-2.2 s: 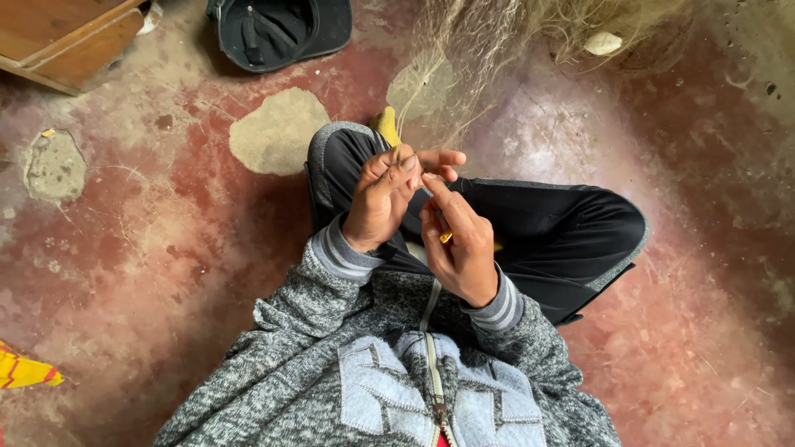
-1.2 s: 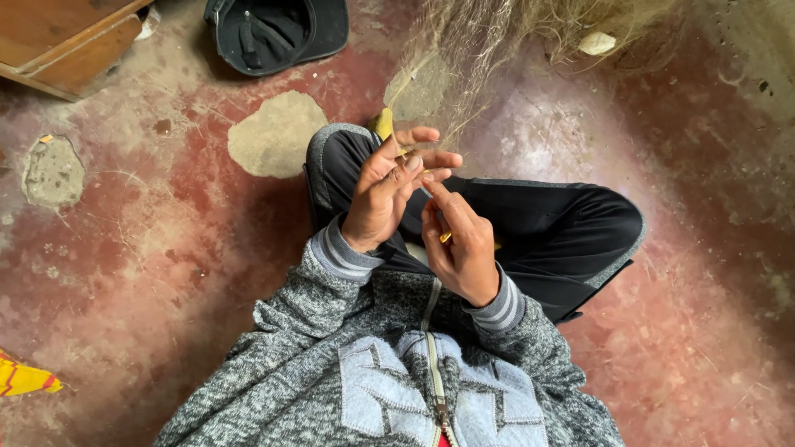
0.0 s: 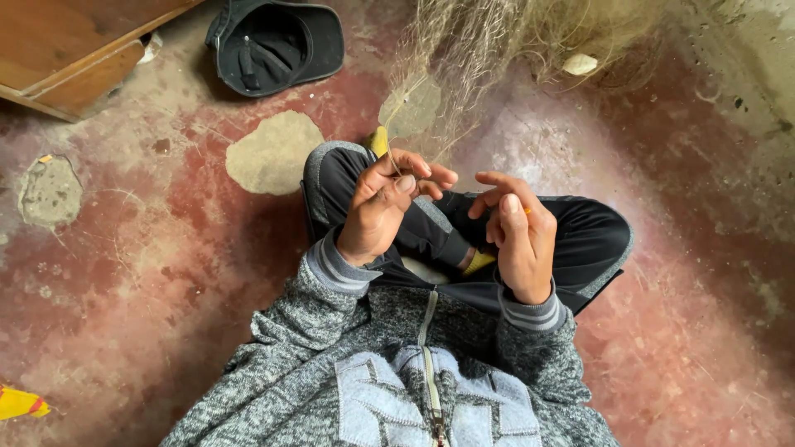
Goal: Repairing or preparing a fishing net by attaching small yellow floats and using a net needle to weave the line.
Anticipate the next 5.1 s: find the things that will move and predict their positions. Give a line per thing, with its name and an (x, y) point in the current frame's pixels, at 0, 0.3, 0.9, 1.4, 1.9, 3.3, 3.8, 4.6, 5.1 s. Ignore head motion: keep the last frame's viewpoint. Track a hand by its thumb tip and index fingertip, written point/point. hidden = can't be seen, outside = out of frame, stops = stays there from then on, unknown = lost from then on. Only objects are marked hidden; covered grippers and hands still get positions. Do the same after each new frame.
yellow net needle: (527, 212) (471, 236) (478, 219) (528, 182) (547, 188) (419, 171) (398, 176) (426, 232) (422, 289)
tangled pale fishing net: (491, 43) (491, 48) (492, 49) (484, 45) (488, 48) (480, 42) (482, 44) (478, 48) (464, 47)
left hand: (409, 179)/(426, 172) (413, 177)/(431, 175) (408, 168)/(414, 174) (400, 165)/(407, 174) (407, 163)/(410, 169) (402, 179)/(407, 180) (409, 184)/(407, 190) (389, 178)/(395, 182) (373, 177)/(378, 179)
right hand: (511, 199)/(479, 176) (439, 219)/(428, 213) (497, 230)/(472, 183) (529, 188)/(496, 183) (557, 185)/(534, 165) (422, 174)/(407, 149) (421, 164)/(405, 165) (410, 253)/(411, 271) (419, 270)/(412, 267)

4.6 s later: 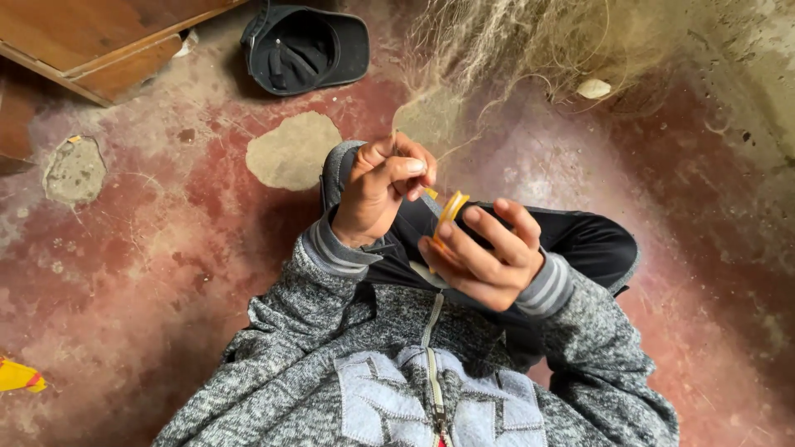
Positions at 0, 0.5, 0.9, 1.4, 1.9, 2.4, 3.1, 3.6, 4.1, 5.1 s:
yellow net needle: (450, 215) (442, 269) (463, 243) (487, 235) (493, 232) (528, 217) (520, 204) (528, 205) (517, 202) (369, 253)
tangled pale fishing net: (512, 47) (500, 44) (491, 44) (491, 44) (492, 45) (504, 48) (497, 51) (496, 54) (493, 55) (505, 58)
left hand: (417, 164)/(422, 169) (404, 160)/(407, 164) (385, 156)/(386, 162) (391, 155)/(397, 162) (388, 152)/(392, 162) (419, 169)/(424, 172) (403, 162)/(406, 168) (400, 163)/(406, 167) (396, 166)/(397, 174) (424, 184)/(421, 173)
right hand: (433, 234)/(433, 251) (440, 251)/(434, 248) (471, 240)/(455, 227) (497, 234)/(482, 222) (500, 229)/(487, 219) (522, 216)/(512, 208) (529, 195)/(518, 187) (539, 192)/(525, 184) (526, 192)/(514, 187) (375, 254)/(363, 246)

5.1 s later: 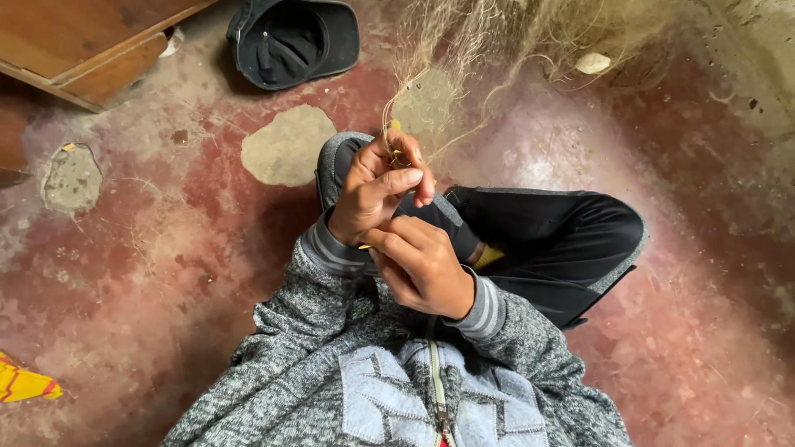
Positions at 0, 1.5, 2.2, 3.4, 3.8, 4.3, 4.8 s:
yellow net needle: (365, 247) hidden (475, 164) (491, 183) (485, 160) (447, 140) (458, 143)
tangled pale fishing net: (497, 35) (514, 19) (483, 22) (487, 21) (493, 17) (485, 18) (486, 19)
left hand: (419, 173)/(415, 162) (426, 140)/(428, 132) (408, 130)/(408, 123) (413, 137)/(412, 129) (423, 145)/(422, 137) (420, 148)/(420, 140) (421, 151)/(420, 141)
right hand: (371, 247)/(359, 240) (484, 206)/(488, 193) (466, 171)/(465, 155) (497, 178)/(494, 160) (486, 159)/(496, 136) (453, 140)/(442, 131) (454, 141)/(454, 124)

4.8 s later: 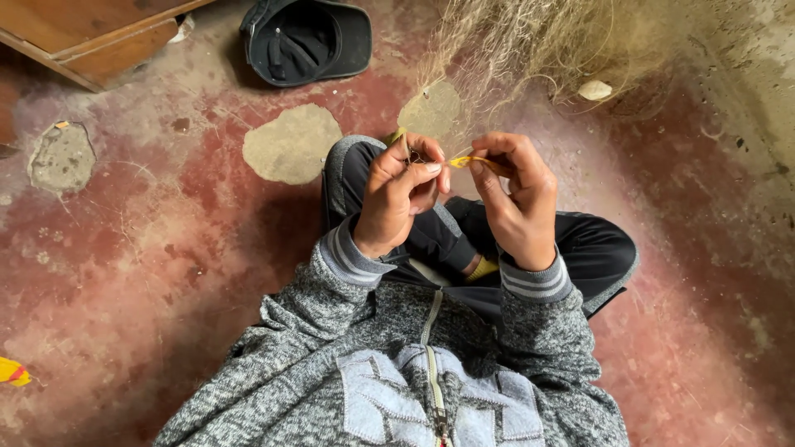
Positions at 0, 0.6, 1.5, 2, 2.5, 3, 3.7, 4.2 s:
yellow net needle: (477, 161) (477, 164) (532, 237) (481, 210) (482, 291) (442, 309) (425, 315) (423, 320)
left hand: (438, 166)/(438, 156) (439, 169)/(442, 160) (425, 163)/(427, 158) (406, 158)/(403, 166) (415, 160)/(415, 164) (426, 169)/(428, 174) (430, 177)/(432, 181) (431, 179)/(433, 180)
right hand: (473, 159)/(475, 143) (474, 159)/(477, 144) (552, 230)/(552, 218) (463, 217)/(471, 210) (463, 284)/(453, 277) (434, 305)/(425, 304) (424, 312)/(415, 313) (423, 318)/(412, 318)

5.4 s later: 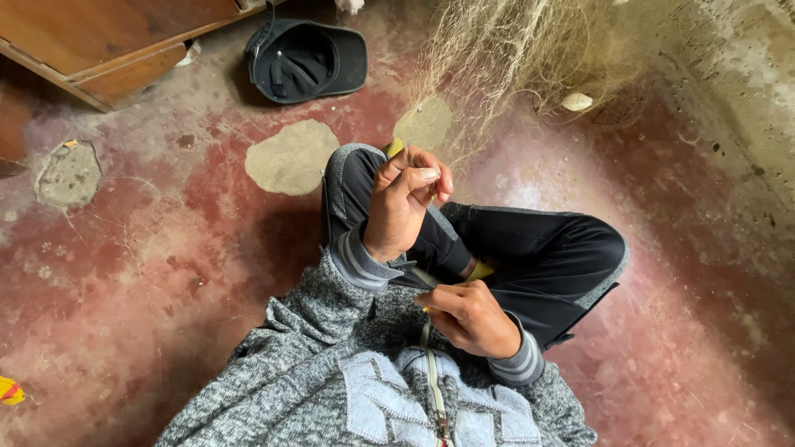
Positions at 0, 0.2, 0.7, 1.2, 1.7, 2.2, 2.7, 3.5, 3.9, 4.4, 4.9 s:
yellow net needle: (426, 309) (427, 311) (466, 293) (495, 267) (503, 127) (449, 128) (446, 127) (462, 129) (470, 131) stops
tangled pale fishing net: (507, 50) (510, 50) (509, 51) (507, 53) (496, 35) (500, 30) (506, 26) (504, 28) stops
left hand: (434, 172)/(435, 174) (434, 173)/(436, 175) (426, 169)/(430, 170) (456, 175)/(447, 166) (422, 145)/(423, 149) (426, 138)/(429, 138) (426, 129)/(434, 131) (438, 133)/(439, 141) (440, 138)/(444, 142) (439, 140)/(444, 142) (441, 144)/(445, 148)
right hand: (431, 308)/(416, 308) (432, 310)/(417, 310) (453, 298)/(443, 294) (467, 259)/(462, 252) (511, 120)/(495, 117) (457, 128)/(451, 127) (449, 131)/(442, 113) (495, 137)/(475, 142) (484, 127)/(471, 125) (477, 130)/(466, 126) (477, 132)/(468, 132)

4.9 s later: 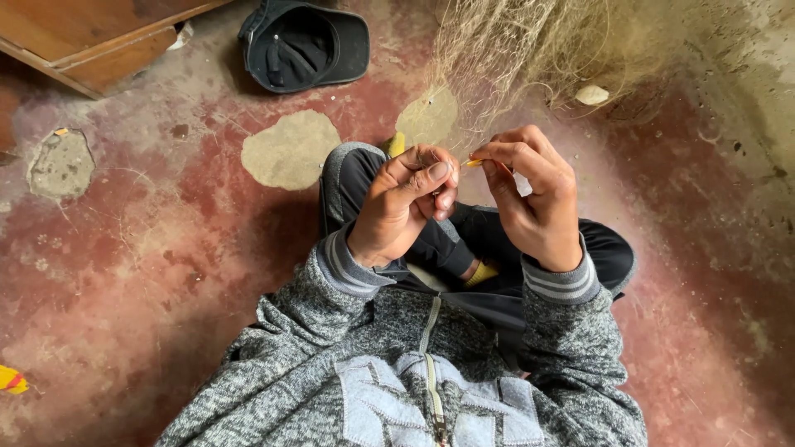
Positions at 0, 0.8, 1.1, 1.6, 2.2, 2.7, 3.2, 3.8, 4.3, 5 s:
yellow net needle: (479, 163) (483, 169) (469, 170) (577, 242) (520, 271) (512, 179) (529, 184) (524, 190) (533, 288) (523, 361)
tangled pale fishing net: (519, 47) (521, 47) (524, 40) (537, 23) (535, 31) (526, 36) (526, 37) (522, 42) stops
left hand: (444, 167)/(449, 171) (442, 168)/(449, 169) (440, 165)/(448, 167) (430, 158)/(438, 158) (444, 144)/(461, 125) (438, 136)/(454, 128) (414, 130)/(430, 133) (426, 144)/(439, 149) (421, 140)/(433, 148) (421, 146)/(429, 149)
right hand: (485, 158)/(474, 158) (474, 168)/(479, 156) (467, 183)/(456, 176) (552, 241)/(553, 230) (486, 256)/(472, 240) (478, 173)/(478, 171) (495, 180)/(497, 178) (497, 184)/(495, 168) (488, 275)/(476, 266) (482, 344)/(463, 342)

